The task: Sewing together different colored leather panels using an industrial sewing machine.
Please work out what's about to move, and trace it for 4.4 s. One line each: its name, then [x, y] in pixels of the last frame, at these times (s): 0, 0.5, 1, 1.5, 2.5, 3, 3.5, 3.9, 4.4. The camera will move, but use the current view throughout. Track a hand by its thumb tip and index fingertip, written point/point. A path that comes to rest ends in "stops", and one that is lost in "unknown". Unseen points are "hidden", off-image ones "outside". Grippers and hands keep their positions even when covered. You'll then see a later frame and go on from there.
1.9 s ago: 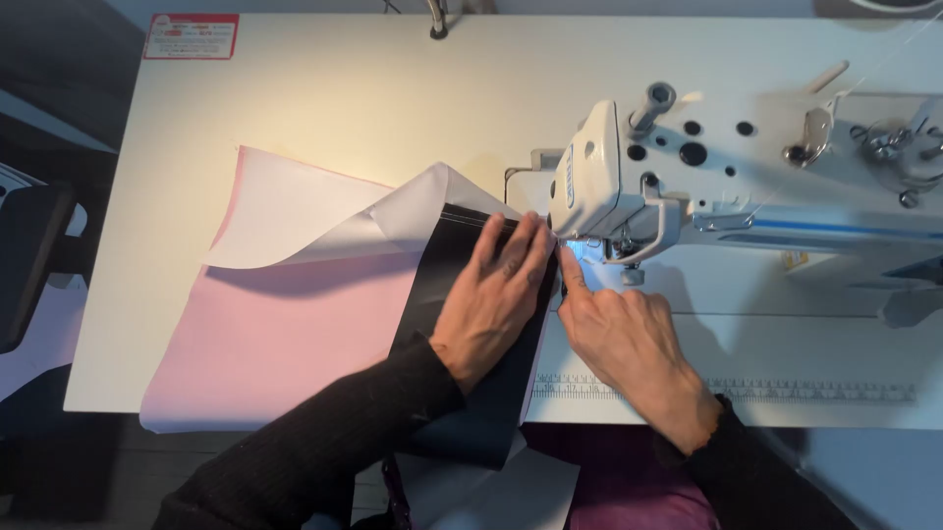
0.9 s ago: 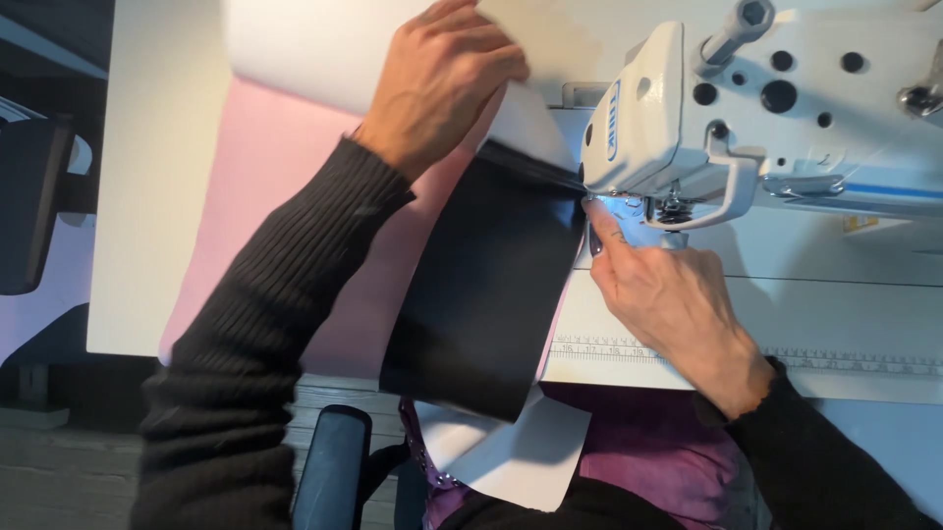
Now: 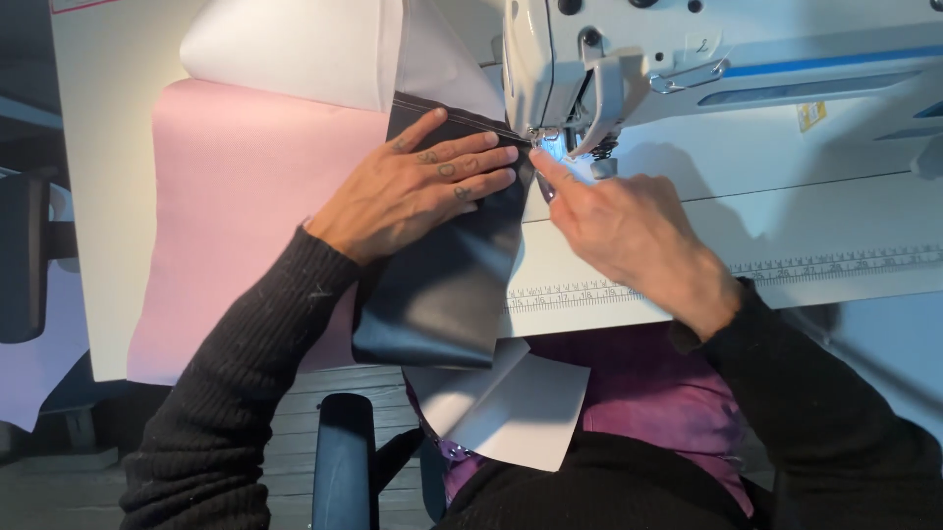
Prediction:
pink, black and white leather panel piece: [376, 191] [383, 196] [390, 200] [395, 201] [418, 266] [418, 258] [416, 259] [408, 252] [406, 240]
left hand: [475, 206]/[509, 174] [482, 208]/[517, 182] [491, 201]/[530, 178] [493, 190]/[533, 164] [526, 188]/[552, 151] [522, 184]/[551, 150] [528, 184]/[539, 141] [530, 183]/[543, 147] [533, 187]/[547, 149]
right hand: [563, 196]/[545, 146] [531, 381]/[572, 400] [476, 354]/[471, 333] [504, 363]/[515, 395] [577, 377]/[578, 404] [578, 377]/[583, 405] [581, 367]/[575, 383] [568, 367]/[565, 389] [551, 373]/[540, 390]

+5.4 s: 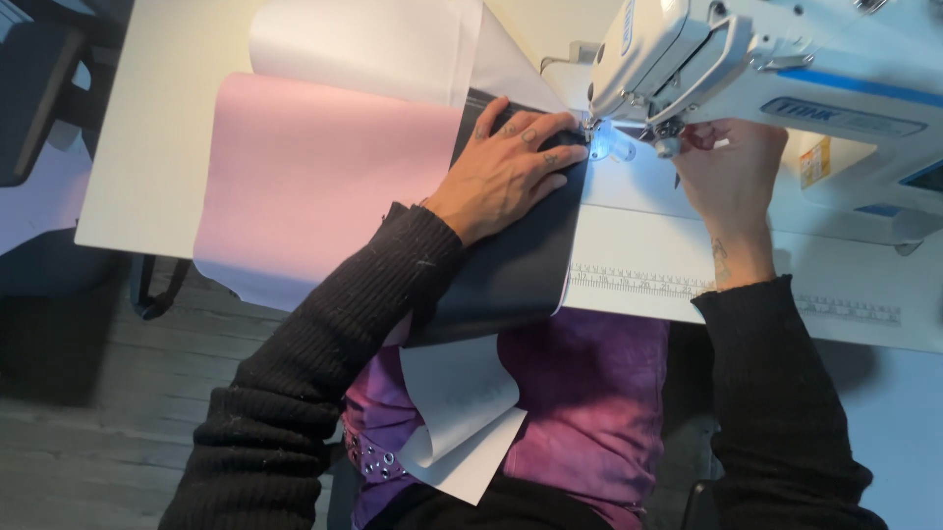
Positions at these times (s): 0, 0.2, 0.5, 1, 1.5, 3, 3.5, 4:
right hand: [662, 126]/[672, 151] [669, 130]/[680, 133] [667, 127]/[675, 131] [669, 128]/[675, 129] [668, 128]/[678, 134] [698, 381]/[686, 395] [751, 387]/[730, 388] [794, 444]/[750, 446]

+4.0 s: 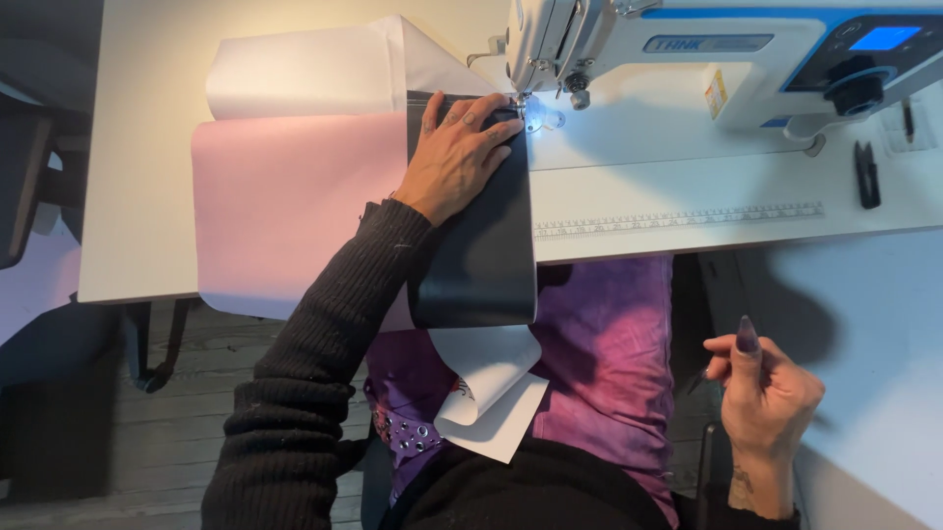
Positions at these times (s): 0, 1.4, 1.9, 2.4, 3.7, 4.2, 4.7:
right hand: [741, 332]/[713, 350] [789, 236]/[812, 190] [808, 187]/[810, 132] [782, 188]/[785, 156] [763, 194]/[774, 158] [763, 190]/[774, 156] [767, 187]/[776, 152]

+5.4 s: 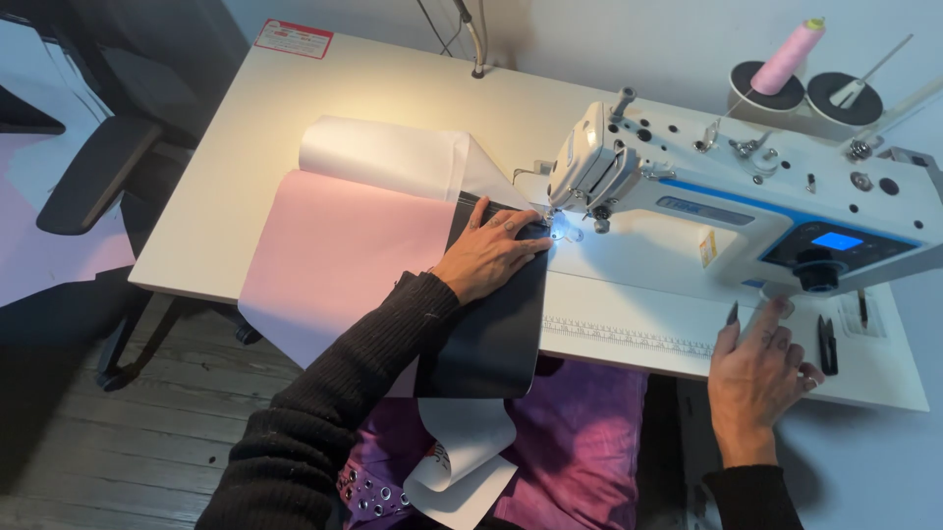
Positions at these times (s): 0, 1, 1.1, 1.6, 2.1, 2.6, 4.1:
pink, black and white leather panel piece: [430, 272] [429, 270] [431, 273] [420, 280] [418, 281] [437, 283] [434, 298]
left hand: [532, 257]/[547, 243] [532, 249]/[549, 238] [531, 249]/[550, 237] [359, 270]/[363, 231] [346, 282]/[346, 240] [510, 307]/[539, 268] [531, 246]/[542, 223]
right hand: [733, 326]/[783, 300] [736, 333]/[783, 301] [736, 335]/[780, 303] [517, 416]/[533, 392] [501, 431]/[498, 427] [517, 418]/[506, 416] [535, 429]/[522, 423]

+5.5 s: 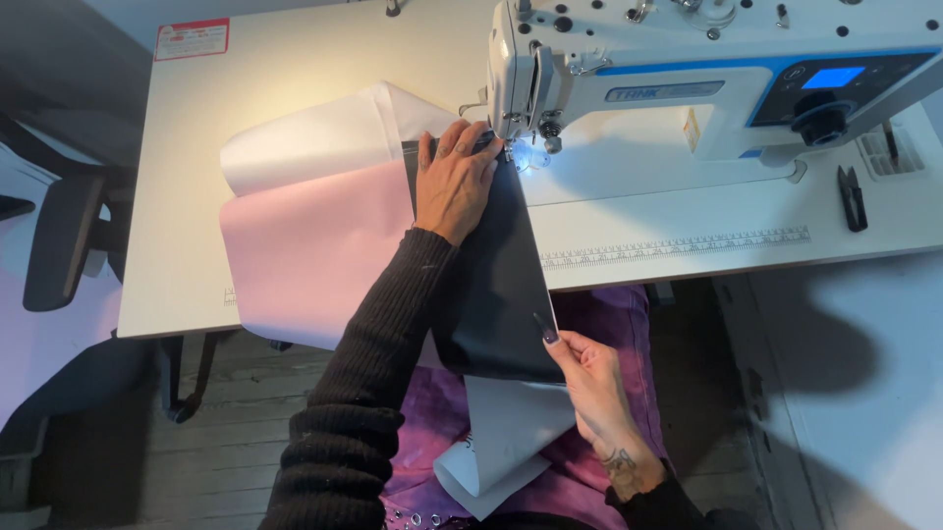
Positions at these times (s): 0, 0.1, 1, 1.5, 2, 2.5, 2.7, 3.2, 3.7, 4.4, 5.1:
pink, black and white leather panel piece: [413, 247] [411, 245] [412, 236] [411, 234] [409, 234] [412, 229] stops
left hand: [491, 165]/[497, 142] [491, 164]/[500, 143] [490, 157]/[499, 137] [492, 156]/[497, 141] [493, 149]/[499, 136] [495, 139]/[496, 137] [495, 136]/[503, 106] [497, 127]/[501, 107] [493, 122]/[498, 107] [496, 200]/[506, 167] [496, 197]/[504, 161]
right hand: [549, 342]/[538, 336] [546, 342]/[535, 336] [541, 332]/[528, 329] [532, 331]/[520, 328] [534, 327]/[523, 325] [533, 318]/[522, 317] [532, 316]/[519, 315] stops

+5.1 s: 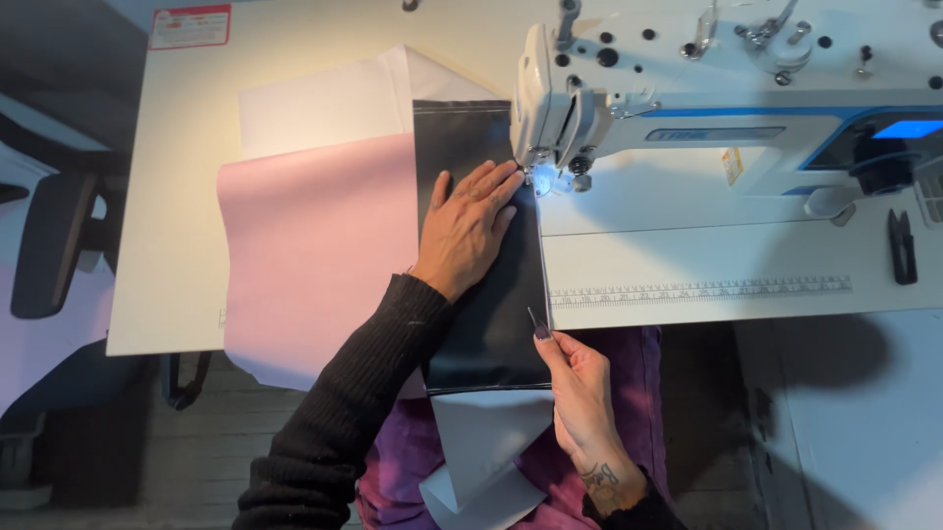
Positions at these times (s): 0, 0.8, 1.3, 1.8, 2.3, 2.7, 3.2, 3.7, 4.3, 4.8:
left hand: [507, 214]/[518, 175] [521, 193]/[514, 163] [504, 121]/[506, 78] [509, 113]/[507, 99] [512, 114]/[508, 100] [500, 112]/[501, 98] [502, 114]/[503, 100] [504, 114]/[504, 100] [512, 107]/[509, 90] [502, 214]/[513, 192]
right hand: [540, 341]/[527, 335] [540, 341]/[524, 343] [535, 341]/[521, 353] [532, 341]/[518, 358] [529, 361]/[515, 365] [534, 357]/[519, 378] [546, 355]/[527, 368] [549, 354]/[530, 362] [552, 344]/[530, 349] [549, 321]/[541, 323]

